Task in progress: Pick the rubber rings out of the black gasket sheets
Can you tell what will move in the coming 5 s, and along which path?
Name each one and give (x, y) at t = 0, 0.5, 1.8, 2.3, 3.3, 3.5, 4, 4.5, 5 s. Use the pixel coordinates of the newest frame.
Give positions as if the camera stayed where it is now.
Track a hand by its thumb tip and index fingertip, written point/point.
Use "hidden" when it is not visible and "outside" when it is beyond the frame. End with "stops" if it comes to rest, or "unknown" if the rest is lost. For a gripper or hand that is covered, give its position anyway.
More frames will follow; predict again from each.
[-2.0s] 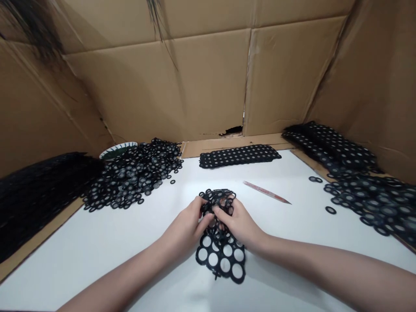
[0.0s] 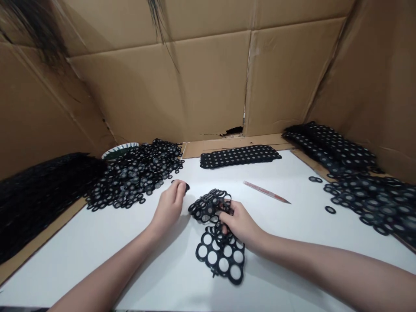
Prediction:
black perforated gasket sheet: (218, 237) (220, 241) (217, 246) (217, 246) (217, 240) (217, 241) (218, 240) (217, 238) (217, 245)
handful of black rubber rings: (186, 186) hidden hidden (198, 193) (170, 165) hidden hidden hidden hidden
left hand: (187, 187)/(191, 194) (206, 204)/(209, 205) (208, 203)/(211, 207) (187, 189)/(194, 196) (173, 167)/(172, 163) (178, 164)/(176, 171) (207, 204)/(209, 198) (186, 185)/(192, 184) (212, 203)/(219, 202)
right hand: (219, 215)/(217, 214) (216, 214)/(214, 214) (208, 223)/(209, 226) (214, 215)/(214, 224) (213, 206)/(208, 206) (213, 204)/(212, 202) (210, 203)/(208, 209) (213, 204)/(214, 213) (212, 208)/(202, 209)

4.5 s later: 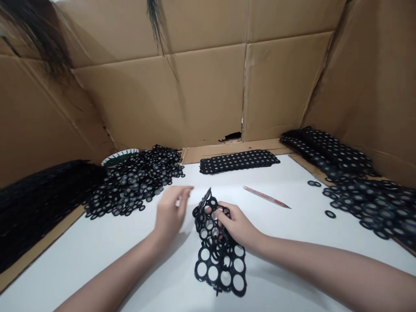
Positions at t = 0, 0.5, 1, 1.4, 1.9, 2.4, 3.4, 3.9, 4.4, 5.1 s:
black perforated gasket sheet: (218, 245) (217, 252) (219, 253) (216, 248) (219, 250) (217, 256) (215, 248) (217, 249) (217, 240) (216, 248)
handful of black rubber rings: hidden hidden hidden (183, 189) (185, 195) (188, 202) (189, 200) hidden hidden hidden
left hand: (187, 191)/(192, 190) (212, 209)/(220, 207) (208, 211)/(214, 206) (184, 190)/(190, 191) (209, 211)/(212, 218) (185, 203)/(189, 204) (194, 195)/(198, 191) (212, 214)/(203, 218) (200, 194)/(194, 205) (210, 211)/(215, 215)
right hand: (214, 210)/(214, 219) (213, 214)/(202, 216) (216, 214)/(207, 213) (218, 208)/(216, 213) (213, 211)/(215, 208) (209, 220)/(209, 220) (211, 218)/(210, 214) (214, 215)/(212, 212) (221, 212)/(217, 207) (216, 215)/(216, 216)

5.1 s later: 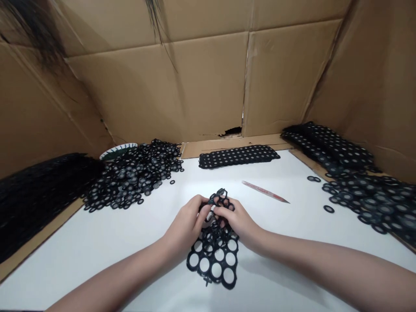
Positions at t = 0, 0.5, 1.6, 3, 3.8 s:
black perforated gasket sheet: (214, 241) (215, 246) (213, 254) (216, 241) (214, 240)
left hand: (209, 205)/(213, 209) (212, 211)/(214, 210) (209, 214)/(211, 214) (202, 207)/(200, 214) (201, 199)/(197, 211)
right hand: (214, 209)/(215, 210) (218, 214)/(213, 213) (207, 216)/(208, 214) (214, 203)/(215, 206) (210, 210)/(211, 211)

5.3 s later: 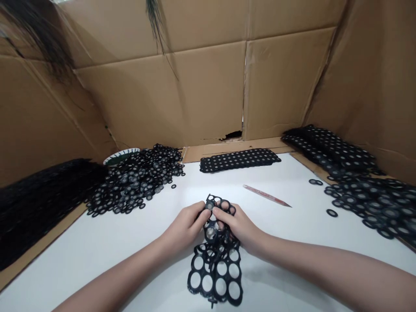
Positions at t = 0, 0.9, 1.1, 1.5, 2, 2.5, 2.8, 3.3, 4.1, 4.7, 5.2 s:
handful of black rubber rings: hidden hidden (173, 186) hidden hidden hidden hidden hidden (187, 197) hidden hidden
left hand: (210, 209)/(206, 220) (207, 199)/(208, 212) (181, 184)/(178, 195) (199, 204)/(204, 205) (200, 201)/(203, 212) (204, 205)/(208, 211) (200, 204)/(204, 212) (203, 207)/(209, 211) (194, 197)/(202, 190) (179, 187)/(183, 188) (208, 209)/(210, 218)
right hand: (211, 207)/(218, 220) (212, 208)/(213, 213) (216, 209)/(219, 212) (211, 215)/(216, 220) (211, 214)/(213, 219) (207, 221)/(208, 216) (210, 214)/(214, 220) (210, 215)/(211, 220) (217, 200)/(222, 213) (219, 202)/(225, 216) (211, 213)/(214, 221)

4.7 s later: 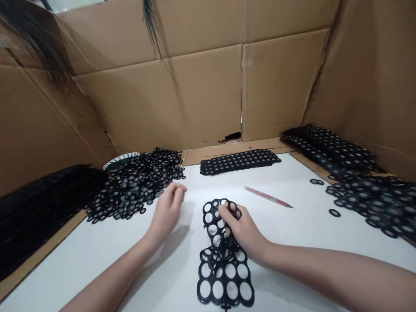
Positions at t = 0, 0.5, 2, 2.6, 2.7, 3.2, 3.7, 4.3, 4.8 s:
black perforated gasket sheet: (224, 255) (222, 259) (220, 249) (218, 252) (217, 251) (209, 227) (209, 218) (206, 235) (150, 239)
left hand: (180, 191)/(184, 192) (209, 213)/(211, 222) (115, 194)/(123, 195) (90, 182)/(90, 197) (103, 172)/(106, 185) (175, 154)/(173, 151) (180, 151)/(181, 149) (194, 196)/(191, 205) (104, 213)/(109, 211)
right hand: (220, 206)/(226, 220) (212, 217)/(215, 226) (213, 220)/(219, 228) (207, 218)/(212, 223) (206, 217)/(211, 223) (204, 208)/(206, 215) (205, 204)/(207, 210) (206, 213)/(205, 214) (203, 251)/(204, 246)

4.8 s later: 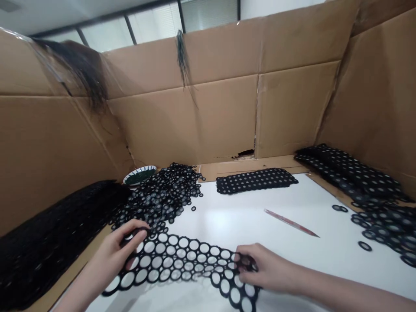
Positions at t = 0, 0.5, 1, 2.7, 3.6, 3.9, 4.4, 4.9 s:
black perforated gasket sheet: (185, 262) (106, 220) (29, 241) (56, 226) stops
right hand: (241, 279)/(240, 274) (158, 183)/(157, 180) (79, 190)/(83, 184) (205, 176)/(206, 173) (200, 174)/(201, 173) (205, 170)/(206, 170) (249, 191)/(243, 172) (247, 177)/(249, 169)

